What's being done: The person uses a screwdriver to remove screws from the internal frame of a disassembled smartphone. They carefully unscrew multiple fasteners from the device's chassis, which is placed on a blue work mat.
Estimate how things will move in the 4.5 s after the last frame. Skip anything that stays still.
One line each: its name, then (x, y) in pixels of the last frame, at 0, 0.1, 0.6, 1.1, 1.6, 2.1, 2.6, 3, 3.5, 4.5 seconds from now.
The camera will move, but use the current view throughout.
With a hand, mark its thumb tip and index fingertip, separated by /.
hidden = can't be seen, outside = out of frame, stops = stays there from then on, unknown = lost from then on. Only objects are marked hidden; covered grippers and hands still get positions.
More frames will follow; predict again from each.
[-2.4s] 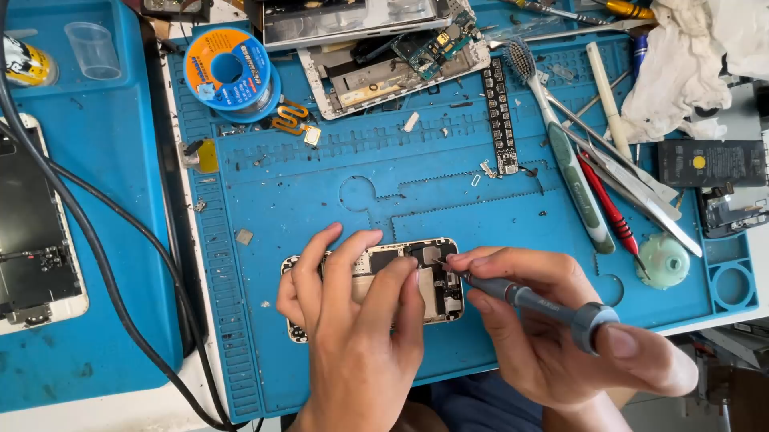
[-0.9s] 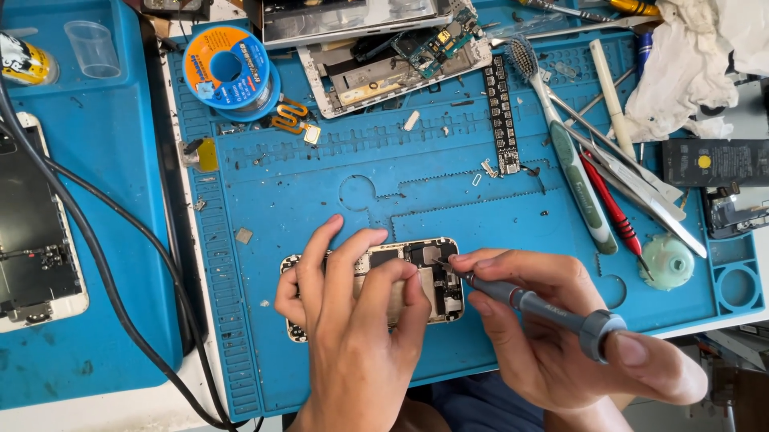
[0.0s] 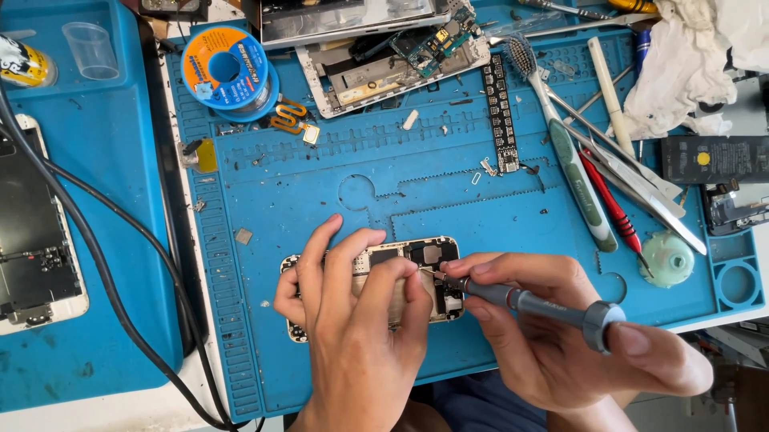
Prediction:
gray precision screwdriver: (532, 304) (532, 304) (527, 303) (526, 304) (532, 305) (549, 289) (579, 310) (568, 307) (561, 295) outside
left hand: (404, 273)/(413, 281) (405, 275)/(414, 279) (404, 274)/(413, 278) (402, 275)/(418, 269) (400, 279)/(432, 259) (399, 282)/(429, 264) (416, 282)/(437, 262) (416, 279)/(436, 263) (418, 277)/(438, 262) (435, 266)/(445, 260)
right hand: (588, 330)/(483, 276) (525, 315)/(493, 268) (598, 327)/(479, 278) (584, 328)/(479, 278) (565, 323)/(490, 275) (508, 278)/(618, 335) (523, 294)/(549, 274) (516, 294)/(537, 271) (530, 287)/(636, 317) outside

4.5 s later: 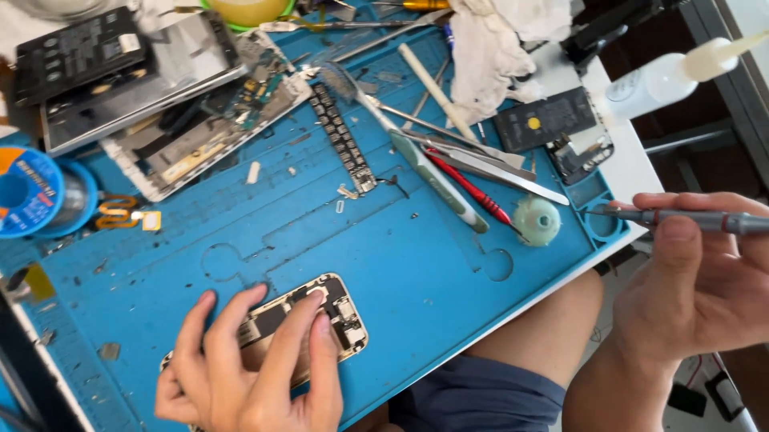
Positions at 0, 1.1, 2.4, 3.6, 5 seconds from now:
gray precision screwdriver: (703, 221) (655, 204) (469, 233) (411, 249) (367, 357)
left hand: (309, 311)/(320, 300) (318, 311)/(319, 295) (308, 321)/(320, 305) (304, 313)/(309, 316) (291, 324)/(303, 317)
right hand: (684, 211)/(688, 209) (603, 191)/(728, 227) (460, 253)/(534, 177) (399, 273)/(460, 208) (384, 385)/(351, 330)

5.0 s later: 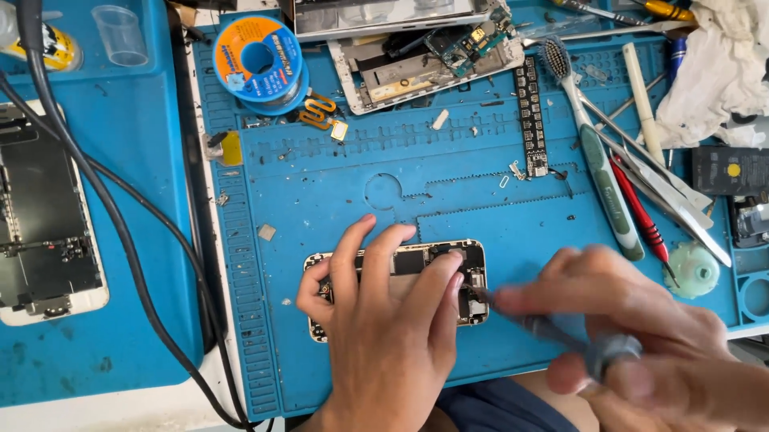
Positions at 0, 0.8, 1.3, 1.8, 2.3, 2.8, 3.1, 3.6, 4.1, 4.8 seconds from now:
gray precision screwdriver: (553, 330) (546, 343) (528, 345) (530, 339) (588, 308) (579, 312) (574, 313) (559, 335) (549, 325) (596, 302)
left hand: (450, 272)/(462, 271) (440, 280)/(461, 270) (441, 280)/(457, 268) (437, 283)/(456, 270) (440, 276)/(463, 266) (448, 272)/(466, 267) (453, 270)/(465, 265) (453, 269)/(465, 264) (446, 270)/(463, 264) (445, 271)/(468, 272)
right hand: (610, 361)/(512, 300) (597, 386)/(501, 326) (499, 367)/(537, 329) (583, 378)/(555, 346) (543, 297)/(714, 354) (535, 307)/(679, 353) (526, 300)/(683, 358) (632, 391)/(554, 287) (619, 368)/(550, 292) (557, 297)/(697, 336)

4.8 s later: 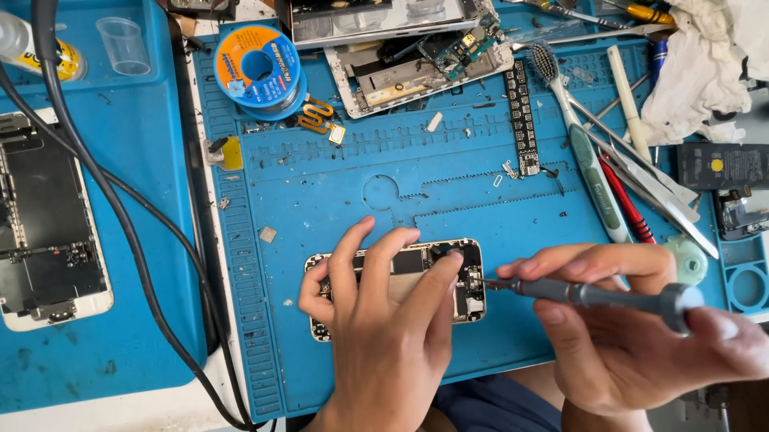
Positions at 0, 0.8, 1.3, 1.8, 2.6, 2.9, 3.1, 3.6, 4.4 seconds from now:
gray precision screwdriver: (584, 294) (642, 279) (630, 279) (597, 285) (575, 259) (581, 256) (588, 258) (602, 260) (602, 251)
left hand: (441, 271)/(463, 271) (433, 253)/(467, 248) (460, 249)/(452, 251) (448, 247)/(454, 244) (417, 250)/(436, 253) (411, 248)/(435, 254) (420, 249)/(440, 252) (471, 307)/(468, 289) (342, 206)/(336, 219)
right hand: (548, 292)/(676, 321) (596, 277)/(768, 301) (589, 274)/(762, 290) (556, 288)/(703, 306) (552, 260)/(659, 249) (568, 260)/(673, 238) (575, 262)/(680, 234) (586, 263)/(698, 241) (576, 244)/(695, 255)

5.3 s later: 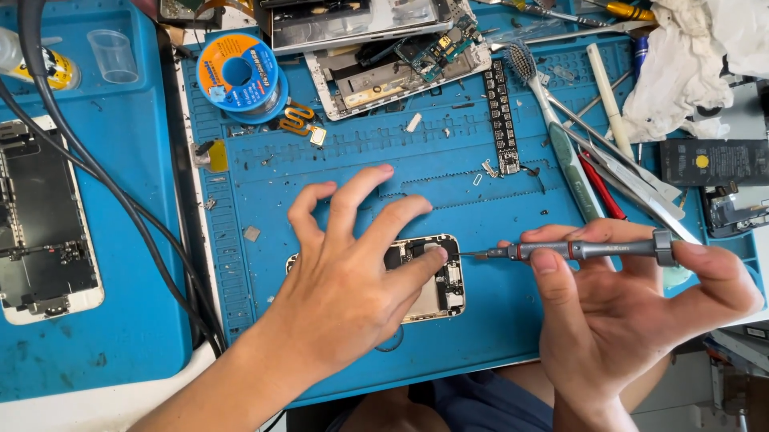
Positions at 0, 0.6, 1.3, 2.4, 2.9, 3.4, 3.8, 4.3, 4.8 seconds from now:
gray precision screwdriver: (572, 250) (554, 286) (542, 300) (541, 297) (560, 301) (542, 292) (544, 302) (529, 315) (543, 312)
left hand: (424, 259)/(435, 262) (412, 275)/(434, 262) (367, 194)/(390, 209) (422, 266)/(425, 272) (435, 268)/(435, 231) stops
right hand: (545, 243)/(661, 261) (531, 269)/(648, 335) (508, 293)/(558, 280) (513, 294)/(566, 265) (544, 301)/(646, 323) (531, 298)/(624, 306) (519, 303)/(565, 277) (490, 313)/(563, 302) (515, 327)/(572, 300)

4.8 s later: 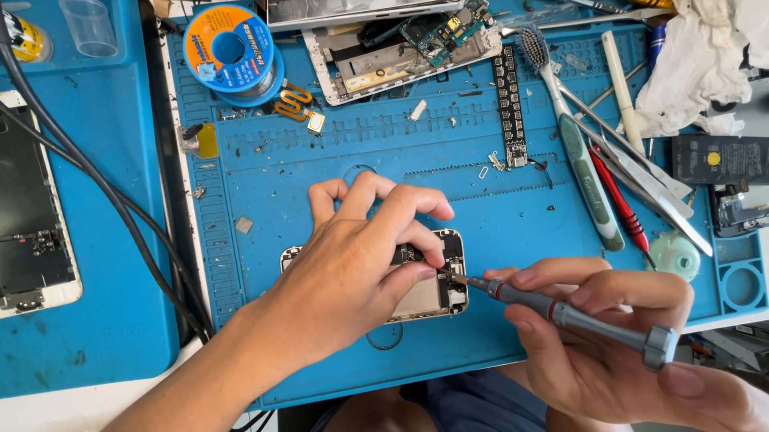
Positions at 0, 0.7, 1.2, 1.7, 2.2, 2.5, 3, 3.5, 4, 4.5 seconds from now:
gray precision screwdriver: (559, 312) (560, 318) (577, 310) (571, 314) (573, 316) (567, 313) (573, 304) (569, 306) (563, 302) (564, 301)
left hand: (439, 264)/(446, 223) (435, 262)/(444, 234) (444, 268)/(448, 234) (438, 265)/(449, 227) (442, 266)/(449, 225) (440, 265)/(448, 227) (425, 281)/(452, 237) (427, 268)/(445, 242) (410, 256)/(423, 265) (404, 260)/(427, 269)
right hand: (528, 326)/(591, 300) (504, 351)/(606, 331) (525, 286)/(711, 329) (522, 304)/(683, 351) (525, 307)/(681, 352) (515, 308)/(579, 286) (511, 289)/(676, 337) (508, 289)/(669, 341) (514, 289)/(709, 330) (515, 291)/(709, 337)

